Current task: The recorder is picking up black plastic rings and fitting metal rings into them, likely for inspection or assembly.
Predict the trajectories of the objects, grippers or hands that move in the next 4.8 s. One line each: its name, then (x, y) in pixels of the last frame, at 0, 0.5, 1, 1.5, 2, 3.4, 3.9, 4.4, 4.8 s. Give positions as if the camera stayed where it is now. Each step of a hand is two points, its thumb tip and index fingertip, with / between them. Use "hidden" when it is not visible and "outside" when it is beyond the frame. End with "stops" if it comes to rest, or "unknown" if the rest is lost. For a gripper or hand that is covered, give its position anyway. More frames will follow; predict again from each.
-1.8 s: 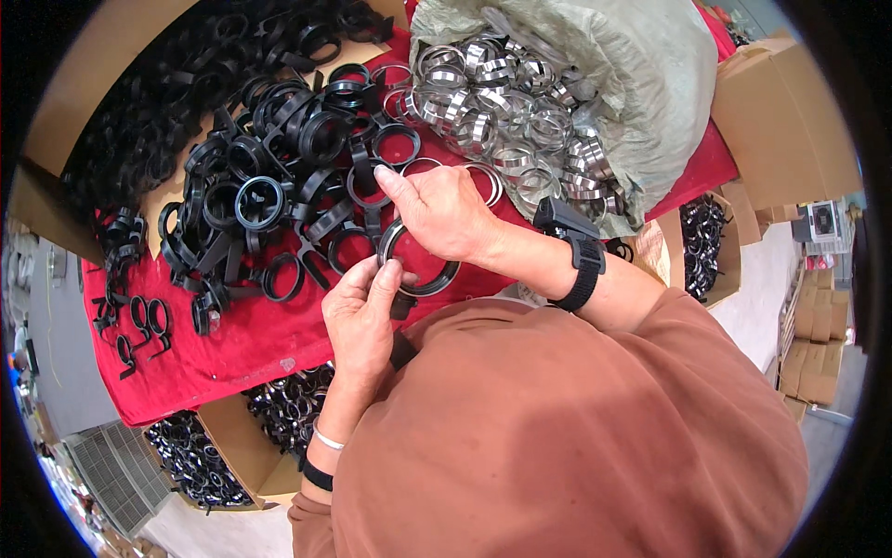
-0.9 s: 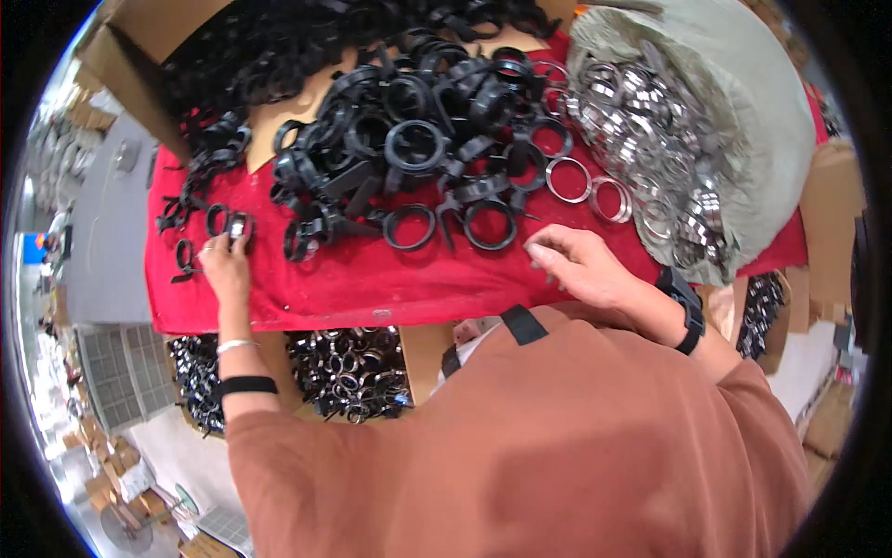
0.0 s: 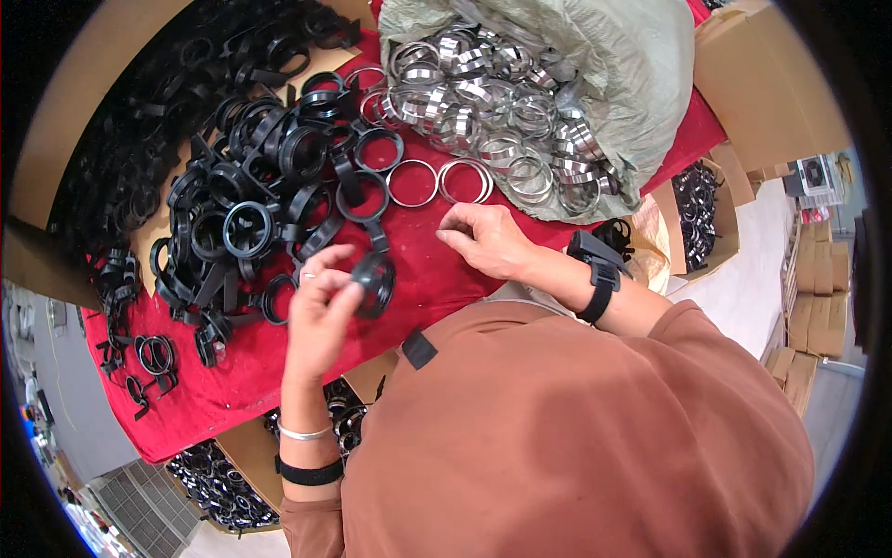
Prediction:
black plastic ring: (372, 283) (323, 291) (351, 286) (375, 258) (363, 249) (400, 280) (359, 303) (151, 356) (153, 364)
shiny metal ring: (411, 183) (415, 196) (421, 212) (445, 218) (439, 246) (399, 278) (356, 303) (151, 356) (153, 364)
left hand: (350, 290)/(352, 285) (266, 303)/(324, 259) (305, 287)/(358, 261) (406, 271)/(385, 232) (385, 256)/(382, 238) (357, 271)/(383, 276) (332, 301)/(354, 300) (159, 363)/(165, 370) (275, 335)/(260, 309)
right hand: (444, 239)/(445, 232) (410, 213)/(420, 169) (439, 222)/(407, 196) (454, 258)/(441, 182) (466, 264)/(423, 215) (357, 209)/(395, 239) (343, 249)/(374, 274) (355, 314)/(365, 305) (398, 288)/(406, 283)

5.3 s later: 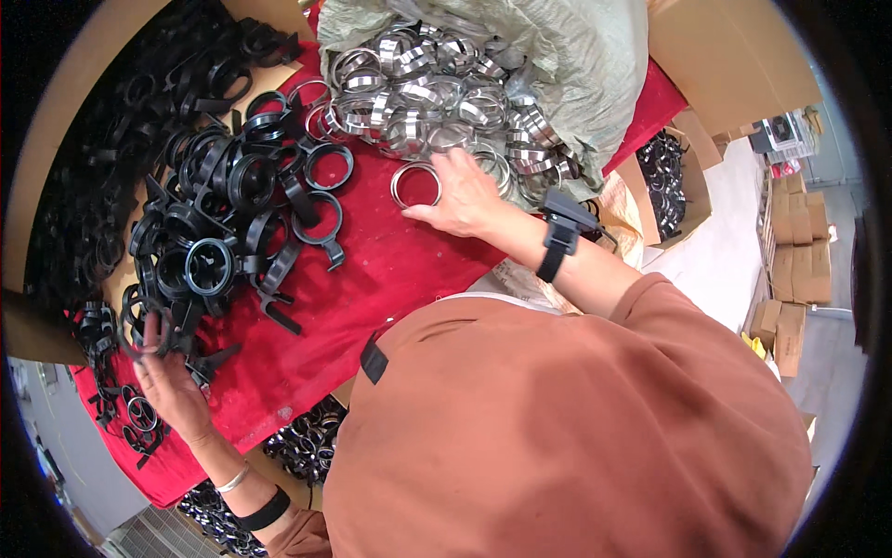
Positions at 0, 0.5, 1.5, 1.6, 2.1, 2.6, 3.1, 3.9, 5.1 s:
black plastic ring: (146, 328) (298, 272) (306, 255) (313, 248) (366, 270) (378, 288) (374, 294) (370, 293) hidden
shiny metal ring: (415, 187) (402, 190) (389, 257) (391, 256) (368, 271) (378, 290) (401, 290) (367, 293) hidden
left hand: (145, 354)/(148, 324) (316, 291)/(312, 260) (363, 263)/(334, 241) (340, 259)/(332, 238) (302, 277)/(339, 241) (324, 284)/(355, 259) (325, 282)/(345, 246) (338, 288)/(343, 252) (280, 314)/(245, 299)
right hand: (415, 208)/(437, 165) (411, 221)/(408, 151) (415, 284)/(377, 218) (418, 283)/(375, 217) (401, 297)/(351, 236) (408, 315)/(350, 255) (421, 316)/(360, 259) (397, 326)/(347, 252) (385, 256)/(380, 229)

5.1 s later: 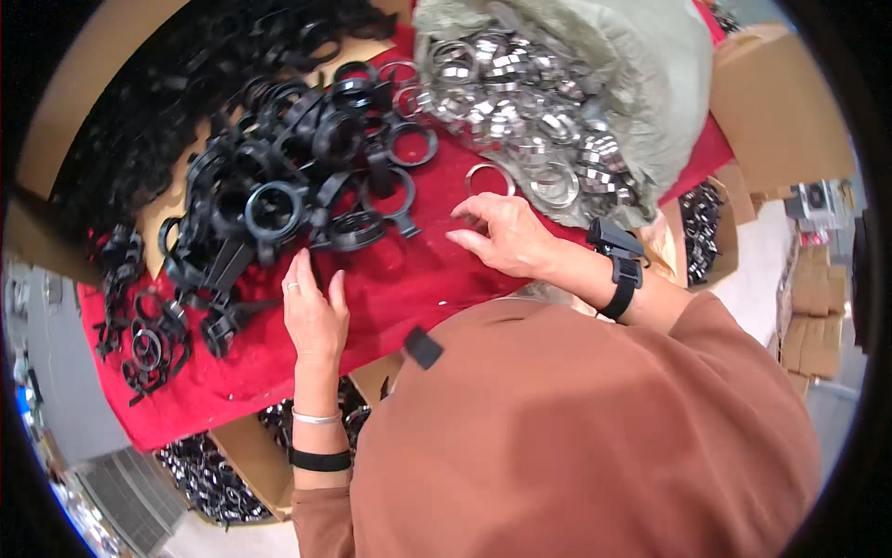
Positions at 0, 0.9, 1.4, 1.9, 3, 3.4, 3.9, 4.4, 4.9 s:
black plastic ring: (355, 230) (363, 233) (435, 247) (442, 249) (439, 240) (425, 245) (136, 339) hidden hidden
shiny metal ring: (489, 184) (491, 195) (499, 221) (496, 227) (436, 238) (423, 244) (135, 337) hidden hidden
black plastic ring: (220, 332) (220, 332) (220, 332) (220, 332) (220, 332) (220, 332) (220, 332) (220, 332) (196, 325)
left hand: (335, 274)/(304, 251) (363, 261)/(369, 258) (399, 254)/(419, 238) (408, 258)/(421, 236) (408, 252)/(411, 227) (406, 258)/(422, 247) (139, 341)/(127, 340) (207, 340)/(229, 341) (174, 326)/(193, 326)
right hand: (456, 239)/(457, 213) (493, 222)/(493, 173) (504, 250)/(505, 196) (507, 244)/(488, 208) (443, 269)/(431, 199) (426, 187)/(432, 226) (411, 218)/(413, 233) (438, 230)/(435, 228) (502, 166)/(506, 161)

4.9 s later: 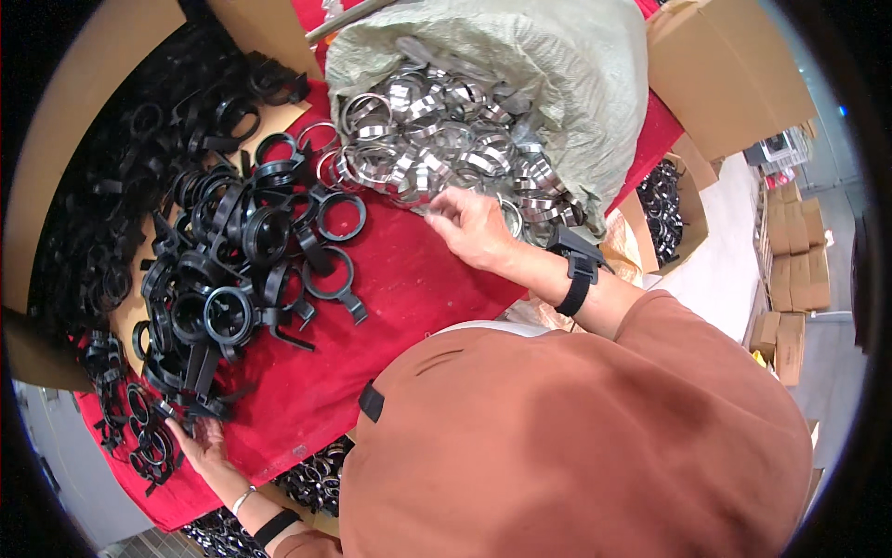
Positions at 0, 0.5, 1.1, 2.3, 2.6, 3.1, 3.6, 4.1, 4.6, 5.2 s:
black plastic ring: (188, 416) (120, 445) (325, 334) (360, 312) (387, 336) (366, 346) (125, 421) hidden hidden hidden
shiny metal ring: hidden (431, 138) (427, 218) (355, 312) (384, 334) (369, 342) (123, 419) hidden hidden hidden
black plastic ring: (328, 272) (328, 272) (328, 272) (328, 272) (328, 272) (328, 272) (328, 272) (336, 272) (345, 283) (321, 260)
left hand: (168, 419)/(185, 415) (113, 460)/(112, 430) (328, 366)/(326, 344) (322, 325)/(324, 287) (353, 340)/(358, 308) (347, 358)/(370, 347) (131, 424)/(123, 426) (307, 352)/(331, 348) (337, 292)/(370, 288) (370, 270)/(363, 261)
right hand: (433, 221)/(437, 214) (458, 129)/(451, 133) (437, 209)/(429, 206) (386, 333)/(339, 273) (388, 333)/(365, 296) (342, 281)/(370, 317) (365, 321)/(359, 283) (396, 287)/(392, 272) (390, 318)/(384, 306) (463, 180)/(453, 189)

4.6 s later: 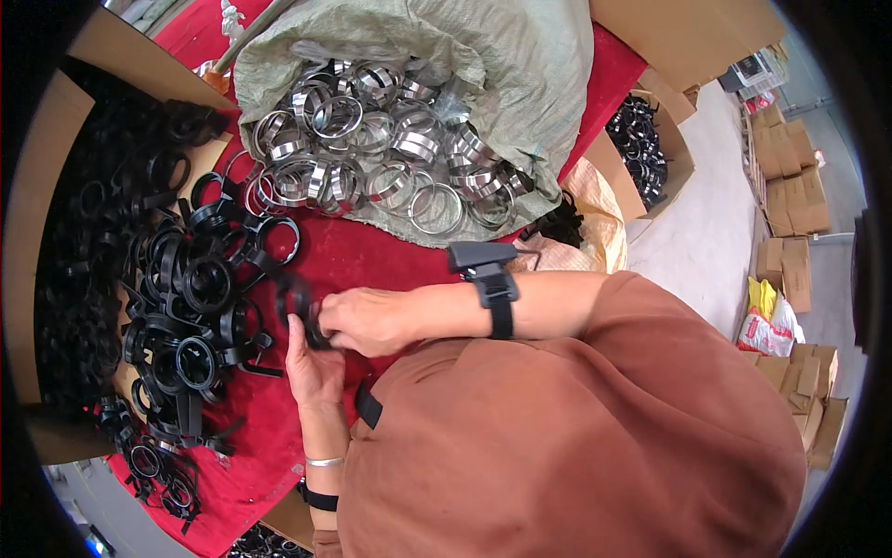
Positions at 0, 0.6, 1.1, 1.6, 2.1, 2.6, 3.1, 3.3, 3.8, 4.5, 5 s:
black plastic ring: (295, 307) (258, 296) (273, 280) (254, 308) (236, 303) (247, 307) (298, 297) (300, 300) (310, 307) (138, 461) hidden
shiny metal ring: hidden (348, 193) (337, 239) (303, 252) (310, 284) (315, 295) (297, 296) (299, 299) (306, 308) (138, 462) hidden
black plastic ring: (279, 240) (279, 240) (279, 240) (279, 240) (279, 240) (279, 240) (279, 240) (279, 240) (279, 240) (279, 240) (252, 249)
left hand: (287, 319)/(320, 306) (299, 299)/(295, 288) (331, 287)/(315, 272) (275, 305)/(289, 291) (295, 317)/(276, 297) (303, 324)/(279, 301) (285, 336)/(275, 294) (289, 336)/(279, 294) (295, 335)/(304, 320) (141, 467)/(134, 473) (291, 361)/(293, 341)
right hand: (340, 335)/(334, 323) (371, 182)/(366, 192) (352, 234)/(332, 247) (346, 257)/(326, 254) (365, 310)/(299, 247) (350, 311)/(289, 262) (324, 326)/(278, 255) (325, 329)/(276, 258) (284, 233)/(322, 276) (304, 303)/(314, 301) (265, 264)/(267, 234)

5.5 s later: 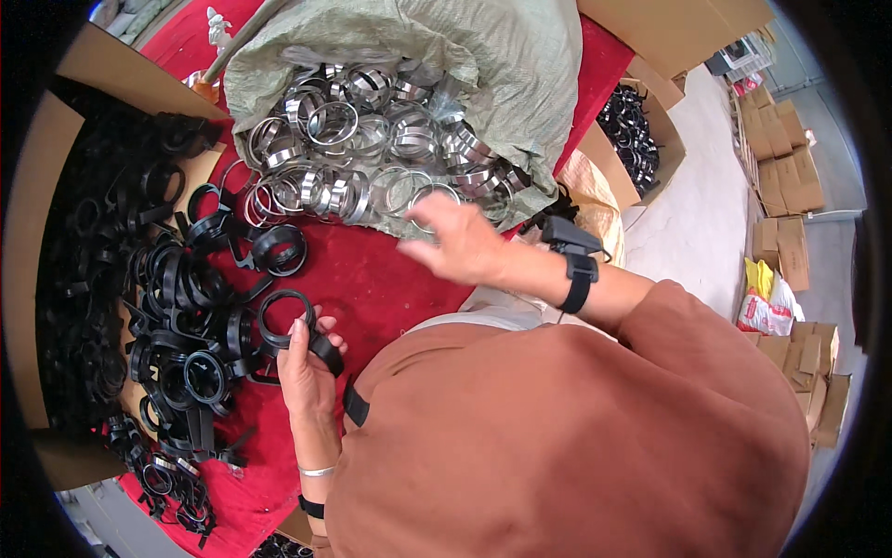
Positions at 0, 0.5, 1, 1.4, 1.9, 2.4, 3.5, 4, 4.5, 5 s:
black plastic ring: (287, 318) (280, 328) (274, 324) (281, 334) (315, 337) (336, 356) (123, 452) hidden hidden hidden
shiny metal ring: (435, 208) (399, 203) (352, 304) (341, 316) (335, 329) (335, 358) (125, 448) hidden hidden hidden
black plastic ring: (279, 248) (279, 248) (279, 248) (279, 248) (279, 248) (279, 248) (273, 246) (331, 335) (273, 335) (283, 321)
shiny metal ring: hidden hidden hidden (424, 228) (424, 228) (424, 228) hidden (429, 208) (357, 219) (328, 305)
left hand: (298, 320)/(316, 310) (313, 331)/(313, 313) (322, 330)/(315, 305) (328, 339)/(321, 318) (269, 359)/(317, 317) (293, 367)/(333, 334) (124, 450)/(99, 450) (356, 360)/(344, 356) (316, 344)/(307, 335) (300, 324)/(312, 324)
right hand: (403, 251)/(405, 226) (407, 215)/(404, 207) (362, 275)/(356, 273) (369, 338)/(320, 274) (368, 335)/(305, 286) (354, 363)/(304, 322) (286, 237)/(277, 216) (433, 235)/(420, 217) (393, 228)/(392, 228) (363, 270)/(359, 291)

